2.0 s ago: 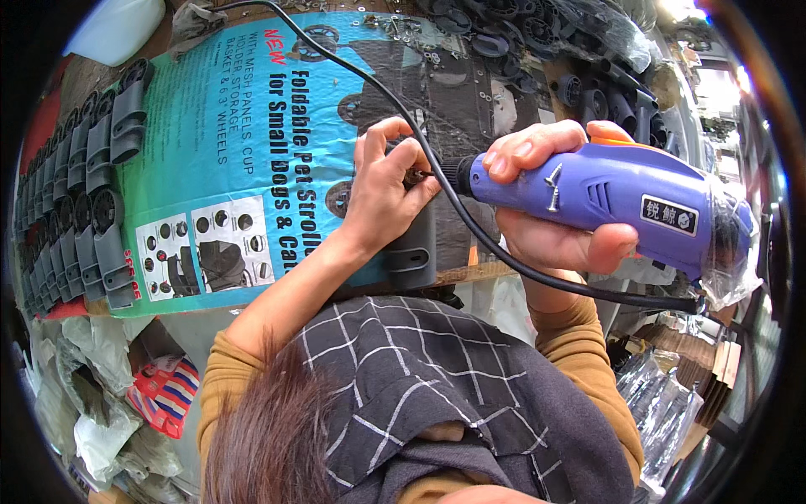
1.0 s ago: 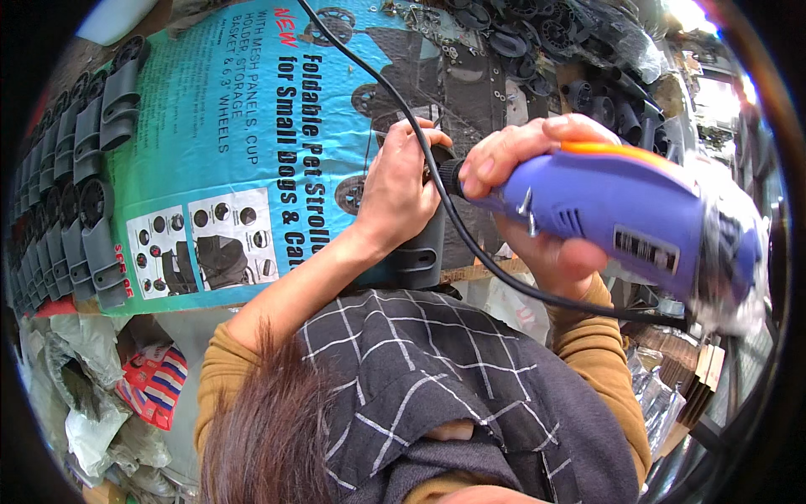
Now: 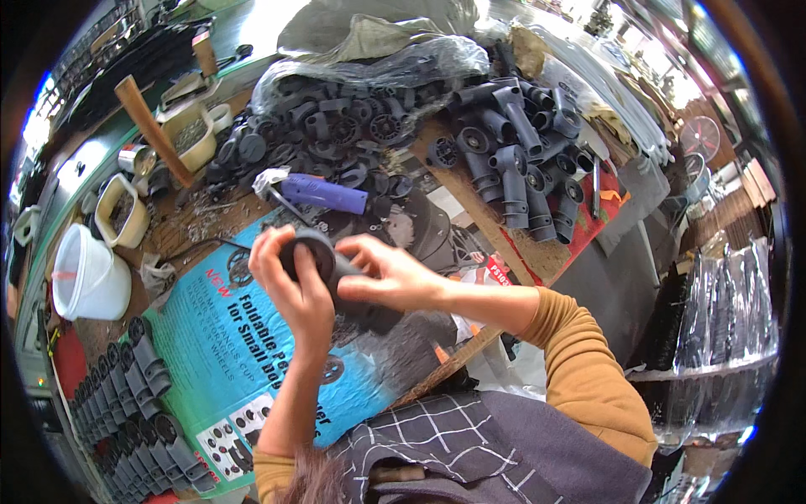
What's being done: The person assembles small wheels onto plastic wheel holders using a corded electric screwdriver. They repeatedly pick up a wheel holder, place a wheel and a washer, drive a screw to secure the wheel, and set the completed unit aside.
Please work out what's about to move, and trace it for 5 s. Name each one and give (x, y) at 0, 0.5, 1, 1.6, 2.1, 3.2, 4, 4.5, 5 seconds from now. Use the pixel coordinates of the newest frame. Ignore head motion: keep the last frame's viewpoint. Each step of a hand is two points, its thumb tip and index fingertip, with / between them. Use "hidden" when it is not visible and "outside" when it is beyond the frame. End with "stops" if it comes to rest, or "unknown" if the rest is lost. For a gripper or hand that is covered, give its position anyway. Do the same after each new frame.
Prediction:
gray plastic wheel holder: (343, 280) (525, 78) (592, 38) hidden hidden hidden hidden hidden hidden
gray plastic wheel holder: (149, 355) (149, 355) (143, 345) (275, 355) (349, 342) (349, 342) (361, 349) stops
small metal coil spring: hidden hidden hidden hidden hidden (230, 201) (329, 317) (338, 324) (338, 324)
left hand: (310, 246)/(295, 231) (193, 320)/(174, 314) (147, 348)/(123, 340) (288, 365)/(248, 327) (315, 314)/(279, 298) (238, 230)/(228, 223) (359, 336)/(314, 295) (367, 358)/(324, 313) (322, 290)/(302, 256)
right hand: (340, 272)/(342, 245) (533, 61)/(532, 66) (562, 43)/(560, 41) (491, 114)/(498, 109) (308, 201)/(307, 195) (250, 209)/(251, 195) (340, 316)/(329, 303) (325, 135)/(340, 127) (364, 230)/(346, 223)

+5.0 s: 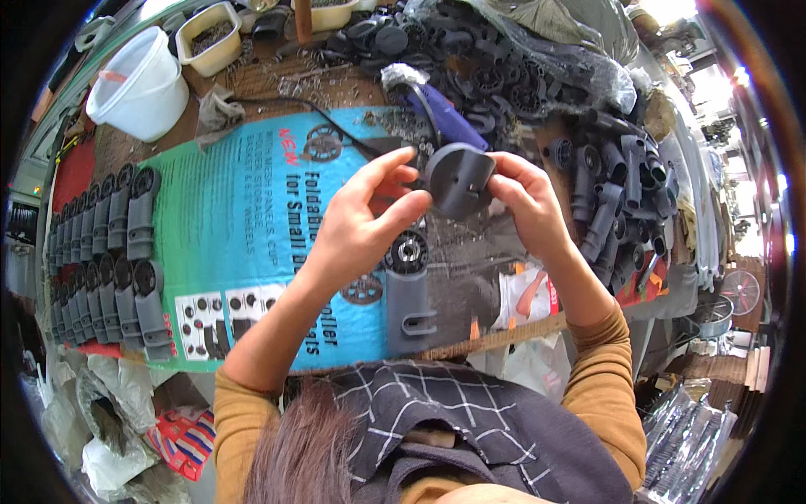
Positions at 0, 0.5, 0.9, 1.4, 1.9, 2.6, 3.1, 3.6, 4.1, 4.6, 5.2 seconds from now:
gray plastic wheel holder: (408, 287) (408, 287) (411, 299) (413, 301) (418, 307) (454, 266) (416, 301) (411, 298) (409, 307) (412, 300) (413, 302)
round dark plastic cap: (458, 180) (461, 241) (421, 239) (410, 250) (422, 266) (423, 275) hidden hidden hidden hidden hidden
left hand: (422, 209)/(409, 165) (421, 264)/(400, 222) (410, 288)/(386, 220) (402, 273)/(390, 238) (436, 254)/(405, 255) (418, 287)/(416, 221) (431, 263)/(411, 225) (431, 270)/(419, 233) (429, 268)/(412, 225) (433, 267)/(412, 227) (434, 266)/(419, 236)
right hand: (488, 176)/(470, 160) (460, 264)/(471, 232) (438, 258)/(436, 224) (427, 268)/(413, 240) (432, 280)/(437, 246) (439, 273)/(443, 254) (429, 248)/(422, 240) (478, 176)/(482, 174) (416, 256)/(417, 254) (471, 216)/(472, 214) (448, 230)/(449, 226)

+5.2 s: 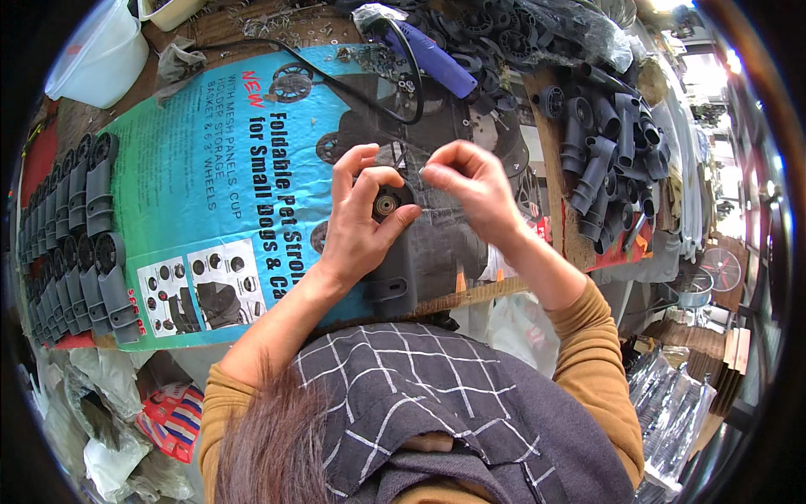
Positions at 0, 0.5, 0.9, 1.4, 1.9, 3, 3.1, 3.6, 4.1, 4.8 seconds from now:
purple corded electric screwdriver: (431, 59) (431, 59) (424, 40) (478, 51) (560, 111) (565, 229) (559, 226) (545, 223) (526, 214) (456, 61)
small silver screw: (422, 173) (409, 200) (409, 198) (408, 195) (410, 198) hidden hidden hidden hidden hidden
left hand: (416, 212)/(399, 178) (411, 208)/(403, 198) (409, 207)/(405, 193) (410, 203)/(405, 192) (411, 203)/(407, 193) (412, 208)/(402, 194) (408, 210)/(400, 192) (407, 205)/(400, 169) (403, 201)/(401, 167) (385, 169)/(385, 149)
right hand: (431, 172)/(432, 168) (435, 173)/(438, 179) (432, 68)/(443, 37) (457, 69)/(494, 51) (523, 101)/(548, 81) (560, 255)/(534, 117) (549, 259)/(526, 119) (495, 256)/(490, 120) (462, 257)/(448, 111) (465, 78)/(492, 54)

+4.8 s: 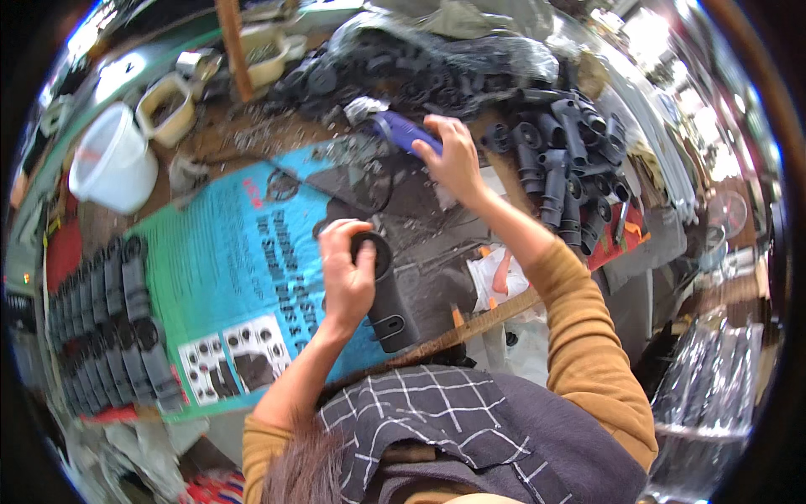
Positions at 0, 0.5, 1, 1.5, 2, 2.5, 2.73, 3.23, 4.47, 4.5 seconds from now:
gray plastic wheel holder: (384, 296) (573, 90) hidden hidden hidden hidden hidden hidden hidden hidden
gray plastic wheel holder: (135, 277) (135, 277) (137, 272) (341, 271) (364, 276) (364, 276) (364, 276) (368, 285) stops
small metal coil spring: hidden hidden hidden hidden (301, 180) (309, 205) (326, 216) (363, 240) (374, 269) (374, 269)
left hand: (367, 239)/(363, 224) (278, 227)/(262, 210) (150, 288)/(127, 280) (380, 328)/(322, 280) (296, 196)/(285, 177) (261, 195)/(273, 192) (274, 200)/(286, 195) (380, 270)/(337, 221) (385, 304)/(349, 251) (385, 304)/(349, 251)
right hand: (414, 147)/(429, 119) (581, 79)/(570, 84) (470, 86)/(464, 85) (336, 113)/(340, 109) (309, 174)/(313, 189) (314, 212)/(313, 198) (319, 194)/(314, 150) (371, 240)/(360, 230) (383, 59)/(381, 51) (391, 62)/(388, 53)

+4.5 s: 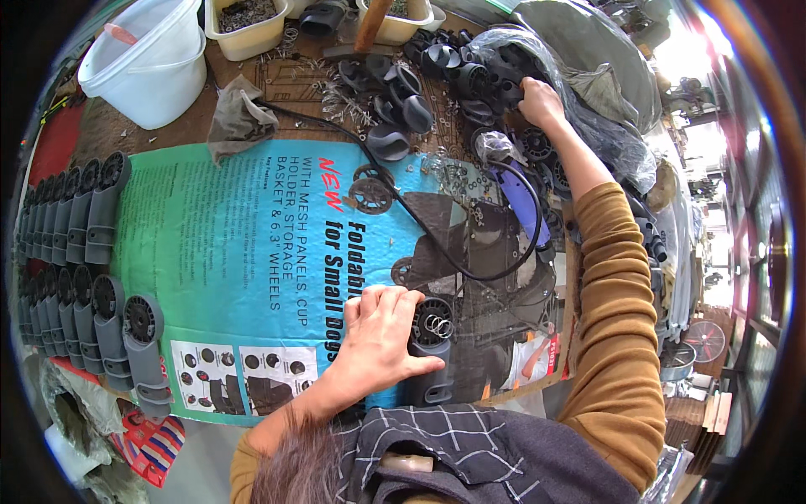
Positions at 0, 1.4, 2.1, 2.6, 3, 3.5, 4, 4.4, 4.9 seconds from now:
gray plastic wheel holder: (432, 350) (426, 379) (427, 380) (436, 377) (447, 392) (510, 388) (490, 382) (460, 367) (447, 389)
round dark plastic cap: hidden (448, 323) (424, 319) (422, 329) (437, 351) (488, 399) (467, 384) hidden hidden
left hand: (434, 363)/(416, 295) (430, 351)/(410, 290) (413, 345)/(402, 304) (427, 346)/(399, 316) (445, 332)/(410, 324) (496, 409)/(489, 355) (447, 382)/(480, 347) (453, 367)/(434, 307) (457, 356)/(450, 318)
right hand: (520, 93)/(519, 80) (459, 341)/(464, 312) (435, 340)/(428, 314) (429, 351)/(427, 322) (443, 369)/(455, 342) (486, 417)/(479, 362) (470, 382)/(483, 359) (438, 358)/(447, 341) (456, 328)/(443, 324)

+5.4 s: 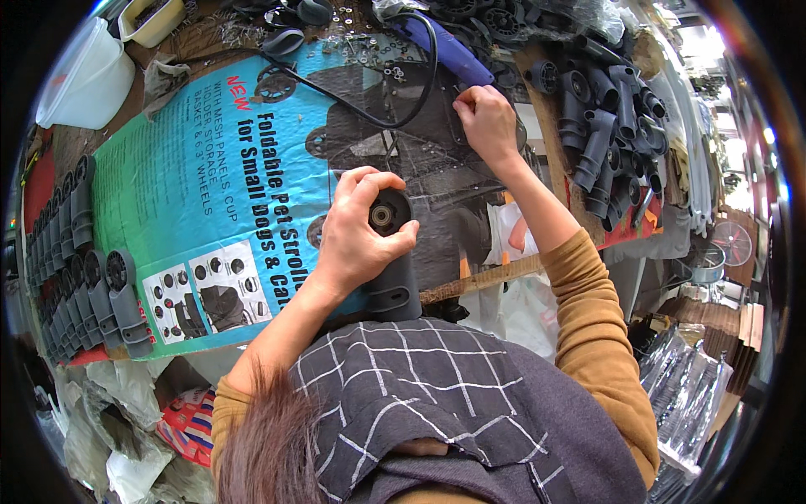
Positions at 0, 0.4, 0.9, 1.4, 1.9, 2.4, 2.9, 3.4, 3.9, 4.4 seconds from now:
purple corded electric screwdriver: (446, 52) (446, 52) (446, 52) (446, 52) (431, 37) (425, 122) (574, 110) (584, 174) (576, 215) (530, 243)
gray plastic wheel holder: (392, 261) (403, 257) (405, 251) (404, 256) stops
left hand: (408, 227)/(395, 186) (419, 208)/(399, 162) (426, 208)/(399, 166) (423, 207)/(412, 183) (426, 208)/(413, 202) (428, 205)/(412, 195) (428, 203)/(412, 195) (428, 204)/(412, 195) (429, 206)/(411, 194) (420, 205)/(409, 185)
right hand: (456, 100)/(462, 101) (410, 197)/(411, 194) (481, 150)/(488, 146) (428, 194)/(433, 193) (440, 62)/(453, 28) (414, 136)/(424, 106) (548, 100)/(562, 76) (650, 189)/(598, 103) (631, 246)/(592, 120) (537, 271)/(528, 119)

